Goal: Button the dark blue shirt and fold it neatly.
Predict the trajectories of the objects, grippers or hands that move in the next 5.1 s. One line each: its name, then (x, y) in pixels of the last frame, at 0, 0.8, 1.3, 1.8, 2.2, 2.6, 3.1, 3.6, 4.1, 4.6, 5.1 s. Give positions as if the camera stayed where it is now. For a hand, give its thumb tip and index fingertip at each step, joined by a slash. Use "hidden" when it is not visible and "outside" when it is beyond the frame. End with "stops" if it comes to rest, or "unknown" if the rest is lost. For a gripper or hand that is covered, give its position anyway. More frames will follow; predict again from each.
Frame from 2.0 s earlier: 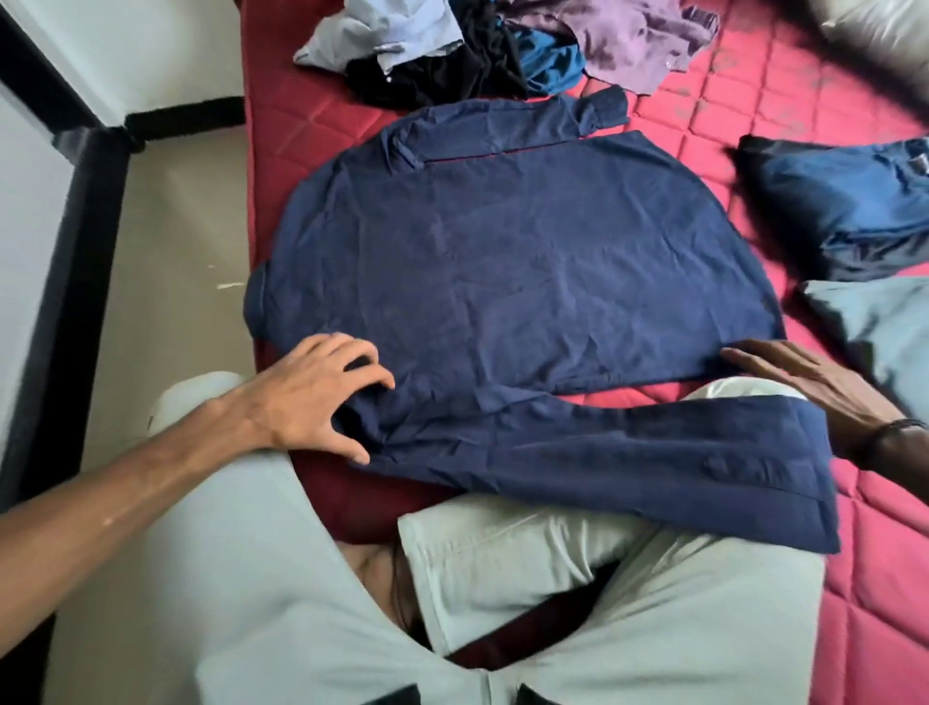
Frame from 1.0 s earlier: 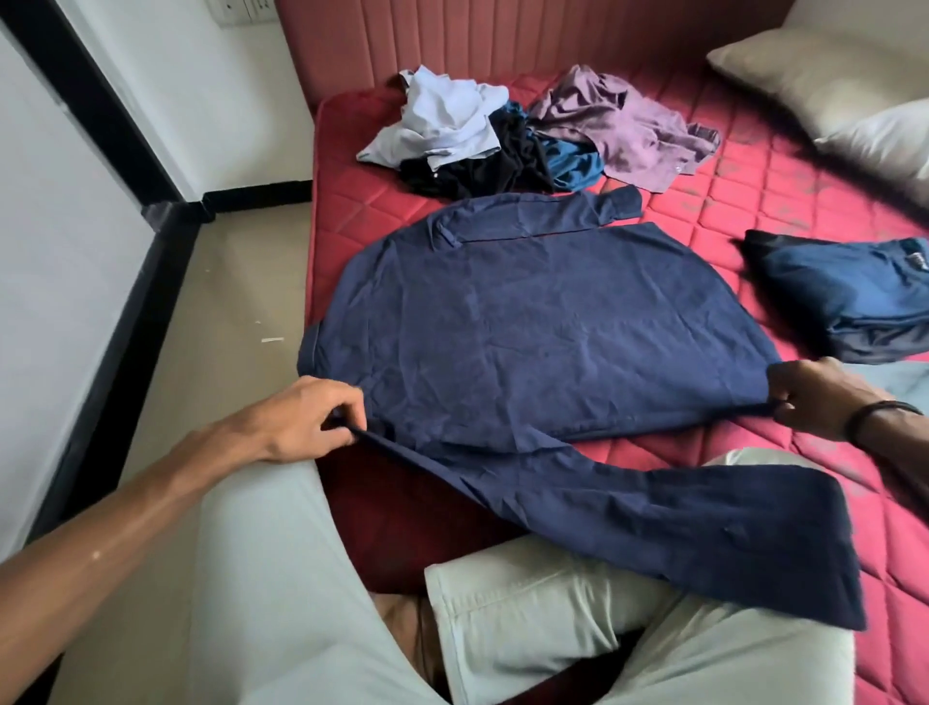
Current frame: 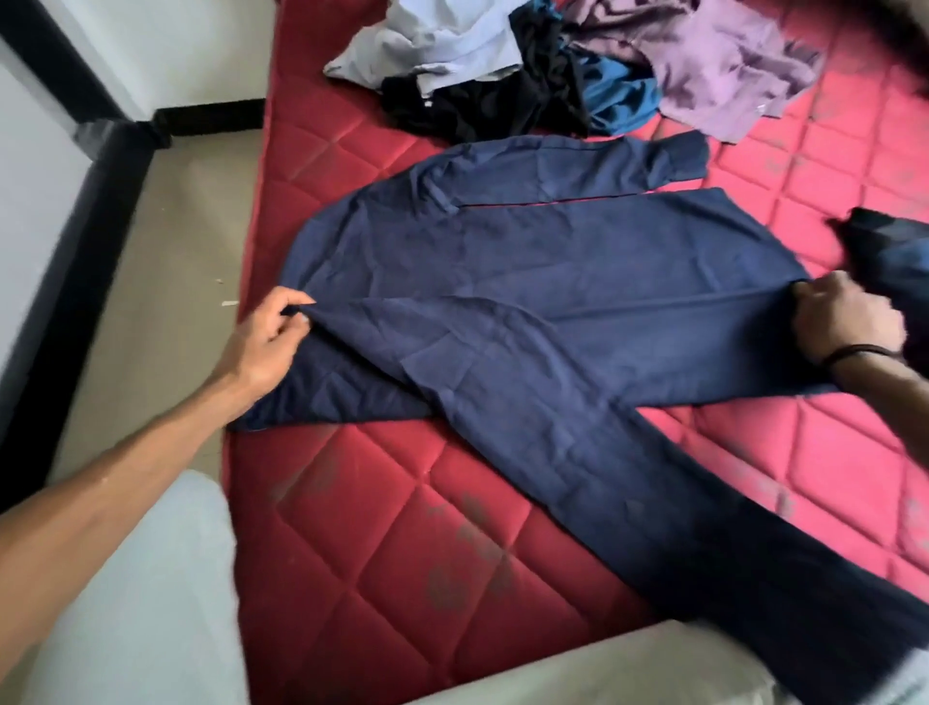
dark blue button-up shirt: (537, 298) (545, 288) (531, 298) (536, 299) (546, 319) (546, 332) (539, 336) (538, 297) (546, 305) (542, 302) (536, 301)
left hand: (305, 320)/(320, 309) (340, 309)/(322, 288) (393, 342)/(358, 311) (399, 337)/(372, 303) (408, 395)/(402, 354) (336, 364)/(344, 278) (383, 401)/(388, 351) (377, 342)/(378, 334) (494, 350)/(503, 323) (583, 385)/(600, 387) (550, 378)/(571, 383)
right hand: (809, 293)/(830, 310) (676, 316)/(692, 279) (721, 336)/(733, 292) (770, 486)/(854, 534) (909, 648)/outside outside outside (855, 333)/(844, 322) (787, 326)/(804, 345) (806, 326)/(823, 332) (792, 339)/(816, 335)

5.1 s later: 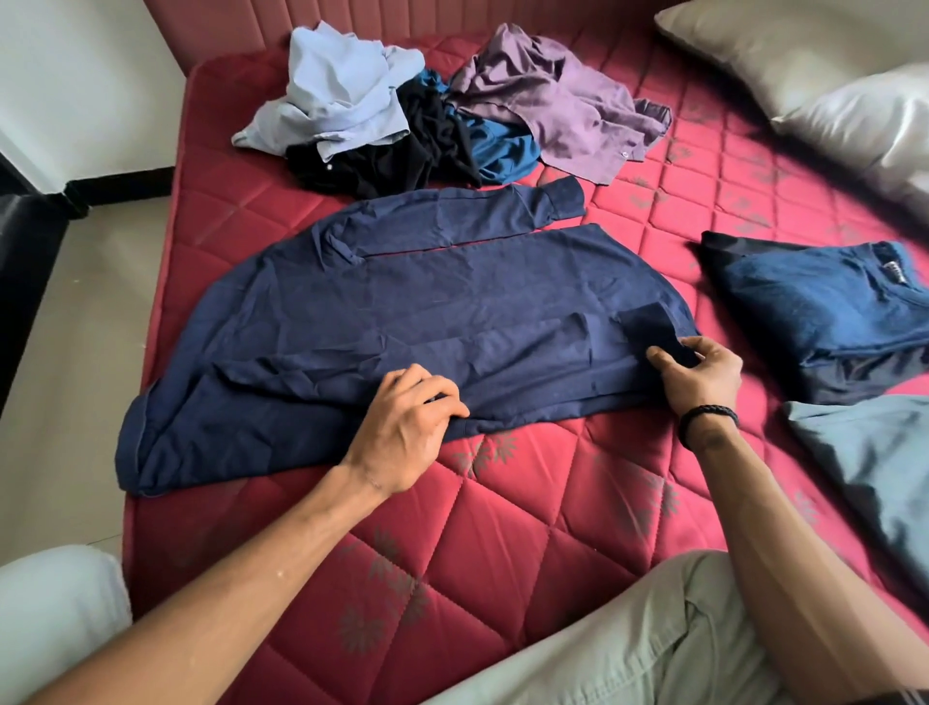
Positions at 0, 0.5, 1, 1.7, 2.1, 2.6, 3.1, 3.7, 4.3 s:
dark blue button-up shirt: (436, 337) (432, 335) (445, 334) (446, 336) (452, 333) (453, 396) (444, 408) (445, 411) (449, 453)
left hand: (445, 408)/(463, 410) (478, 371)/(476, 351) (476, 400)/(458, 340) (266, 460)/(316, 399) (242, 450)/(301, 389) (265, 574)/(281, 484) (211, 348)/(196, 353) (204, 321)/(192, 315) (146, 522)/(140, 504)
right hand: (652, 348)/(673, 343) (660, 343)/(677, 339) (532, 368)/(547, 324) (664, 409)/(620, 363) (698, 409)/(641, 373) (717, 493)/(671, 453) (599, 357)/(583, 341) (630, 303)/(614, 291) (743, 465)/(729, 459)

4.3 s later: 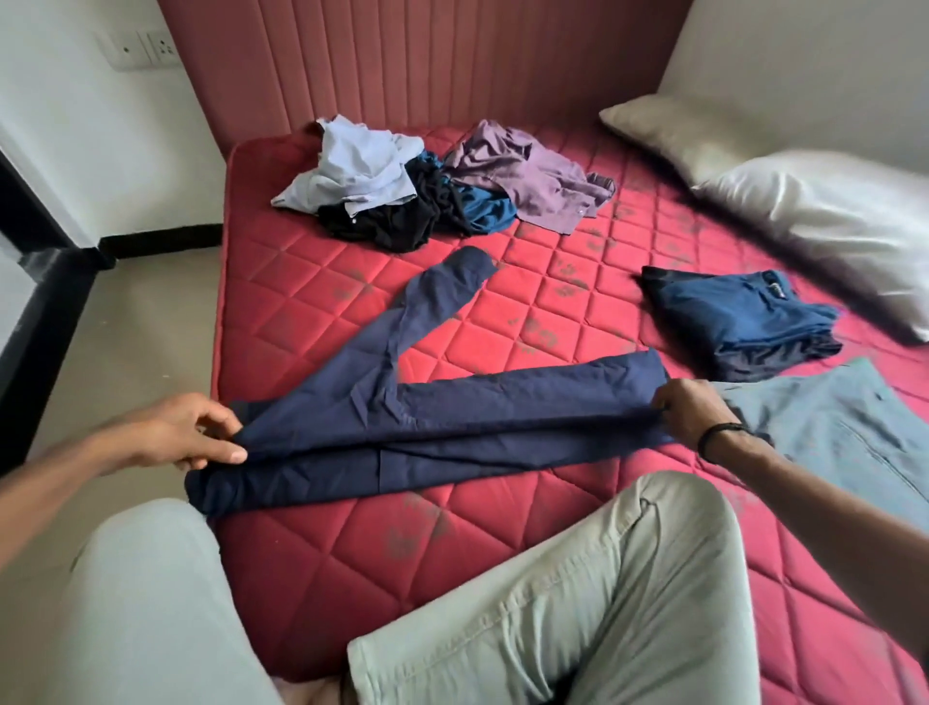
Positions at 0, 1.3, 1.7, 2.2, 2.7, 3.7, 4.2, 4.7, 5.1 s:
dark blue button-up shirt: (457, 429) (452, 437) (459, 441) (445, 447) (435, 436) (443, 436) (449, 428) (447, 430) (455, 429)
left hand: (240, 463)/(232, 453) (338, 412)/(313, 388) (329, 406)/(308, 389) (335, 411)/(310, 388) (315, 406)/(300, 391) (317, 407)/(309, 408) (303, 437)/(289, 427) (294, 464)/(302, 446) (340, 437)/(324, 426)
right hand: (678, 425)/(668, 422) (510, 406)/(518, 371) (610, 373)/(649, 369) (405, 282)/(418, 273) (400, 200)/(415, 211) (366, 199)/(367, 196) (439, 134)/(428, 111) (624, 355)/(612, 364) (557, 439)/(564, 399)

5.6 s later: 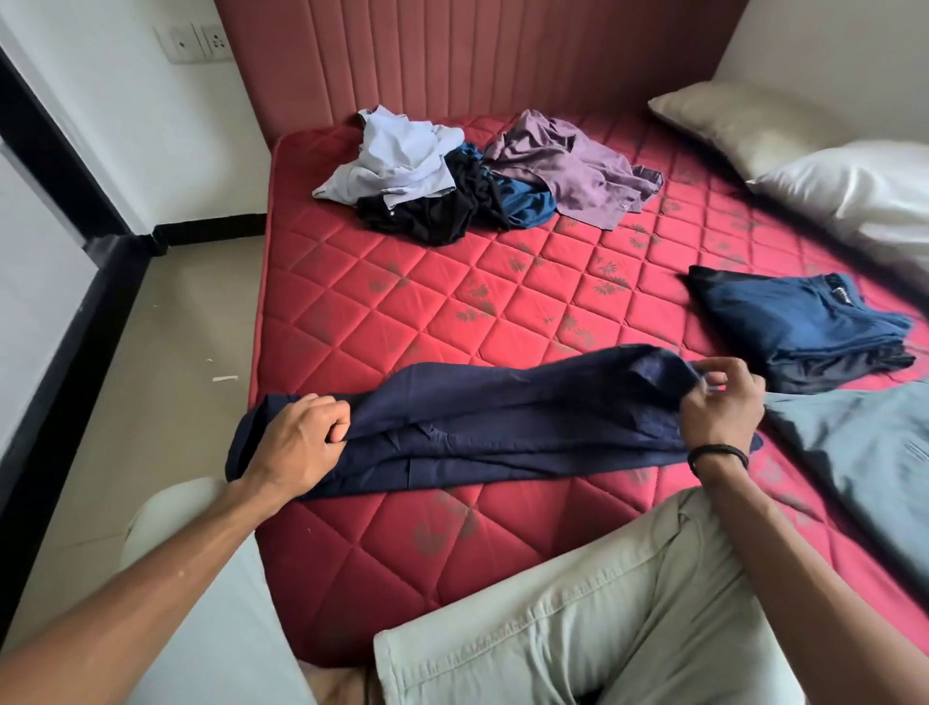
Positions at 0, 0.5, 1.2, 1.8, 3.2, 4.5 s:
left hand: (322, 449)/(330, 439) (356, 459)/(354, 438) (370, 417)/(342, 438) (379, 419)/(357, 449) (428, 385)/(387, 415) (463, 433)/(443, 390)
right hand: (702, 390)/(695, 377) (611, 443)/(609, 397) (673, 402)/(672, 390) (668, 388)/(675, 392) (653, 382)/(662, 392) (537, 417)/(544, 374)

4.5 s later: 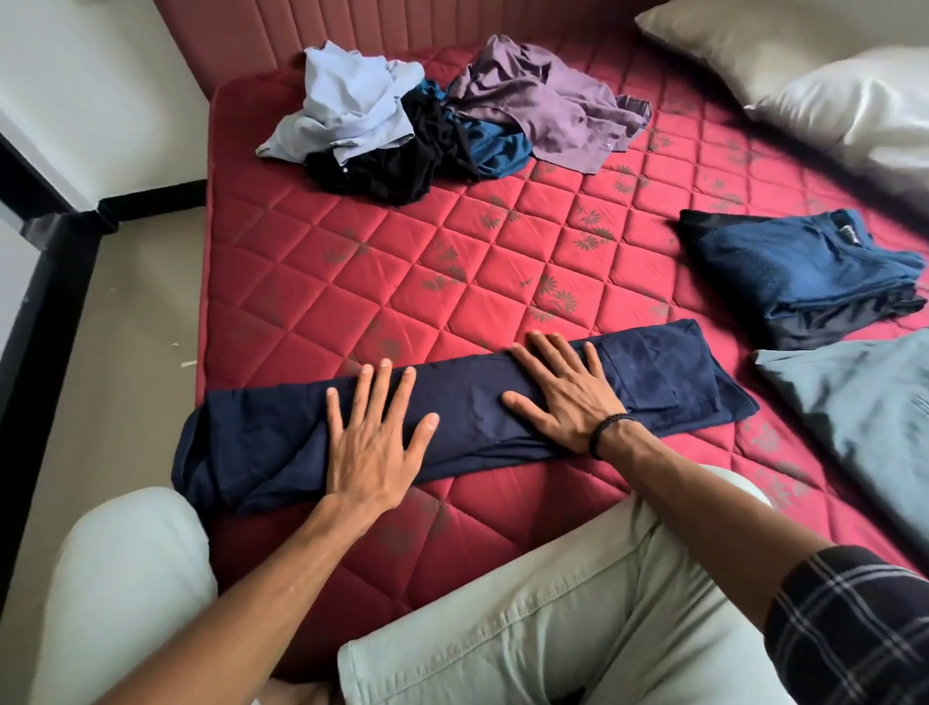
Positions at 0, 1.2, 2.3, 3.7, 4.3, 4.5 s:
dark blue button-up shirt: (464, 414) (431, 419) (378, 424) (388, 427) (378, 427) (380, 423)
left hand: (428, 419)/(404, 372) (633, 363)/(617, 379) (454, 384)/(462, 394) (411, 396)/(406, 407) (467, 402)/(435, 368) (438, 406)/(409, 372)
right hand: (509, 395)/(517, 346) (661, 362)/(691, 358) (492, 405)/(498, 360) (460, 444)/(447, 394) (466, 434)/(458, 381) (525, 388)/(555, 372)

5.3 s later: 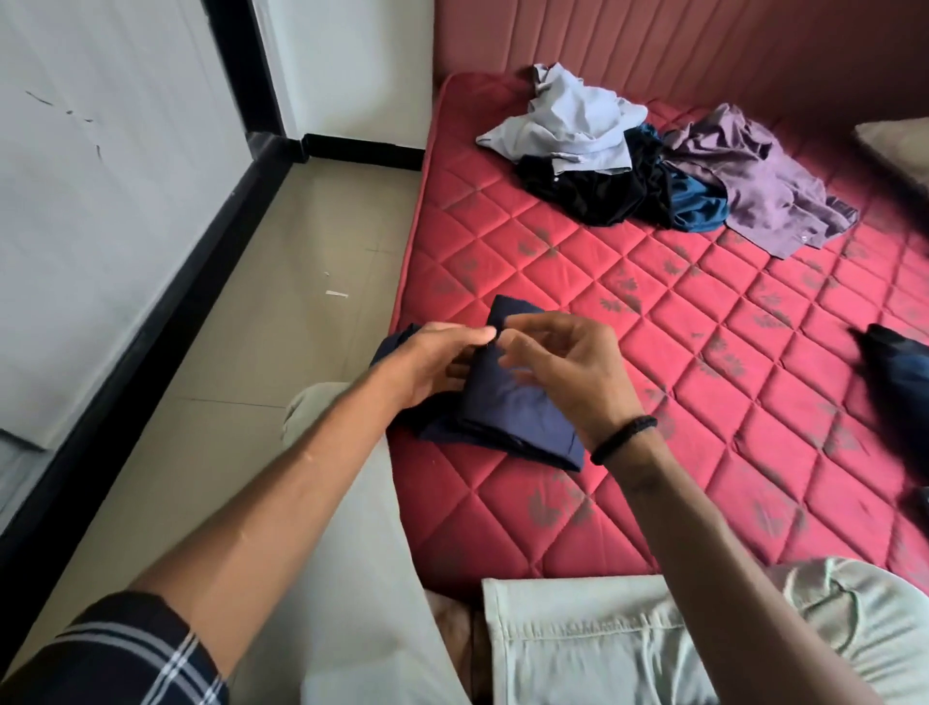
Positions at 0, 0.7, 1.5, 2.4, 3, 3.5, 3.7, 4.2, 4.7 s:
dark blue button-up shirt: (501, 392) (454, 376) (470, 388) (517, 426) (521, 429) (522, 426) (521, 421) (524, 433) (530, 428)
left hand: (492, 333)/(494, 344) (436, 358)/(400, 344) (454, 444)/(427, 328) (496, 376)/(456, 361) (466, 362)/(453, 338) (462, 353)/(458, 337) (460, 347)/(459, 333) (463, 363)/(450, 385) (507, 399)/(477, 411)
right hand: (519, 338)/(519, 329) (444, 391)/(460, 349) (505, 371)/(516, 372) (532, 521)/(535, 463) (553, 379)/(552, 395) (534, 378)/(563, 397) (555, 365)/(560, 379) (565, 386)/(584, 399) (551, 397)/(540, 407)

